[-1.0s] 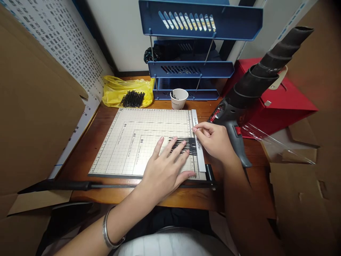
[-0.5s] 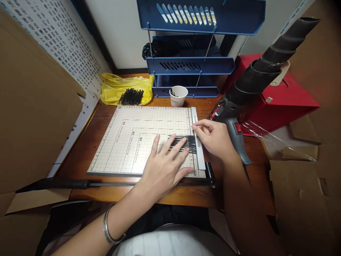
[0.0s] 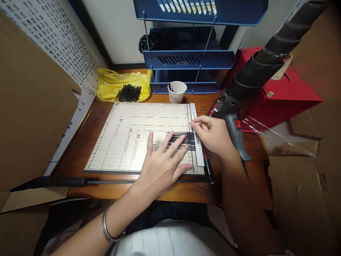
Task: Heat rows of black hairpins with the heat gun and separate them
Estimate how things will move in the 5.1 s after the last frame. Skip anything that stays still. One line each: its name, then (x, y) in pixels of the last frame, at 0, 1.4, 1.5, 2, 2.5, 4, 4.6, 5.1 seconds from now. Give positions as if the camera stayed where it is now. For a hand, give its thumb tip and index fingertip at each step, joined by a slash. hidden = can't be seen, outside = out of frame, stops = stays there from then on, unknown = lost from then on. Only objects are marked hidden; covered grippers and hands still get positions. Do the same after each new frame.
row of black hairpins: (182, 141) (181, 141) (181, 141) (181, 140) (182, 140) (188, 140) stops
left hand: (192, 164)/(188, 146) (192, 166)/(189, 150) (192, 166)/(189, 150) (192, 163)/(188, 146) (193, 162)/(189, 146) (190, 147)/(186, 129) stops
right hand: (192, 123)/(191, 126) (191, 125)/(189, 128) (191, 125)/(190, 127) (192, 124)/(190, 127) (191, 124)/(189, 127) (191, 135)/(190, 135) stops

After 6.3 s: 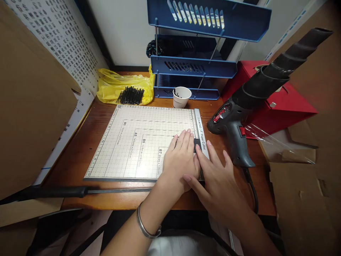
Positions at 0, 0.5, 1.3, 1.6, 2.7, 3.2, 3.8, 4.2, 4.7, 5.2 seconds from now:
row of black hairpins: (196, 145) (195, 145) (192, 146) (190, 146) (187, 144) (187, 144) (186, 145) (186, 146) (183, 145) (181, 145)
left hand: (197, 152)/(192, 134) (197, 152)/(194, 135) (193, 156)/(190, 134) (189, 160)/(186, 139) (197, 173)/(197, 152) (192, 171)/(193, 150) (186, 158)/(185, 139) (184, 159)/(184, 141) (182, 159)/(182, 138) (178, 139)/(181, 137)
right hand: (183, 175)/(193, 148) (184, 166)/(195, 138) (183, 159)/(192, 138) (204, 142)/(205, 129) (204, 151)/(207, 139) (196, 149)/(200, 133) (188, 151)/(194, 134) (187, 153)/(189, 133) (172, 159)/(184, 136) (171, 160)/(185, 135)

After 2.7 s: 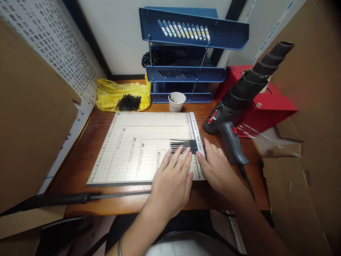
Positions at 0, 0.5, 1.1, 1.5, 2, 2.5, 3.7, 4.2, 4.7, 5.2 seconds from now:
left hand: (194, 172)/(193, 153) (190, 171)/(190, 151) (183, 159)/(182, 141) (182, 160)/(181, 143) (180, 160)/(179, 141) (175, 142)/(179, 140) (174, 152)/(175, 144) (179, 165)/(180, 144) (177, 165)/(178, 145) (183, 166)/(183, 145)
right hand: (200, 151)/(203, 140) (192, 149)/(196, 135) (185, 153)/(190, 136) (184, 154)/(185, 135) (170, 161)/(181, 138) stops

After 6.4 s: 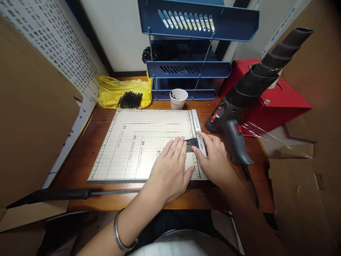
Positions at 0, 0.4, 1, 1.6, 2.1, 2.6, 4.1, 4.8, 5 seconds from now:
right hand: (195, 146)/(197, 133) (196, 142)/(192, 140) (196, 142)/(192, 140) (195, 139)/(199, 126) (193, 137)/(196, 123) (193, 138)/(195, 124) (195, 150)/(198, 131) (196, 147)/(198, 132) (195, 147)/(199, 132)

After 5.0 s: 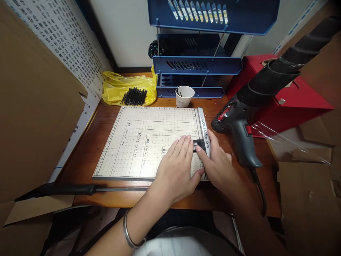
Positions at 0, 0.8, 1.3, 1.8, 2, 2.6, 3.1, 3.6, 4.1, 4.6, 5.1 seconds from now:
right hand: (201, 146)/(205, 130) (201, 142)/(206, 127) (202, 137)/(206, 123) (201, 136)/(203, 123) (201, 136)/(204, 123) (199, 137)/(204, 124) (203, 136)/(205, 124) (201, 137)/(199, 136) (202, 152)/(197, 140) (205, 154)/(200, 141) (204, 155)/(200, 142)

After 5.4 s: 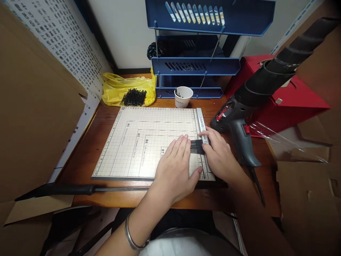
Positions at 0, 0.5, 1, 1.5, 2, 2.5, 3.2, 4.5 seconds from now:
right hand: (202, 142)/(197, 135) (199, 135)/(201, 122) (200, 134)/(201, 118) (198, 137)/(200, 123) (200, 144)/(204, 126) (200, 146)/(205, 127) (201, 148)/(206, 130) (202, 146)/(204, 131)

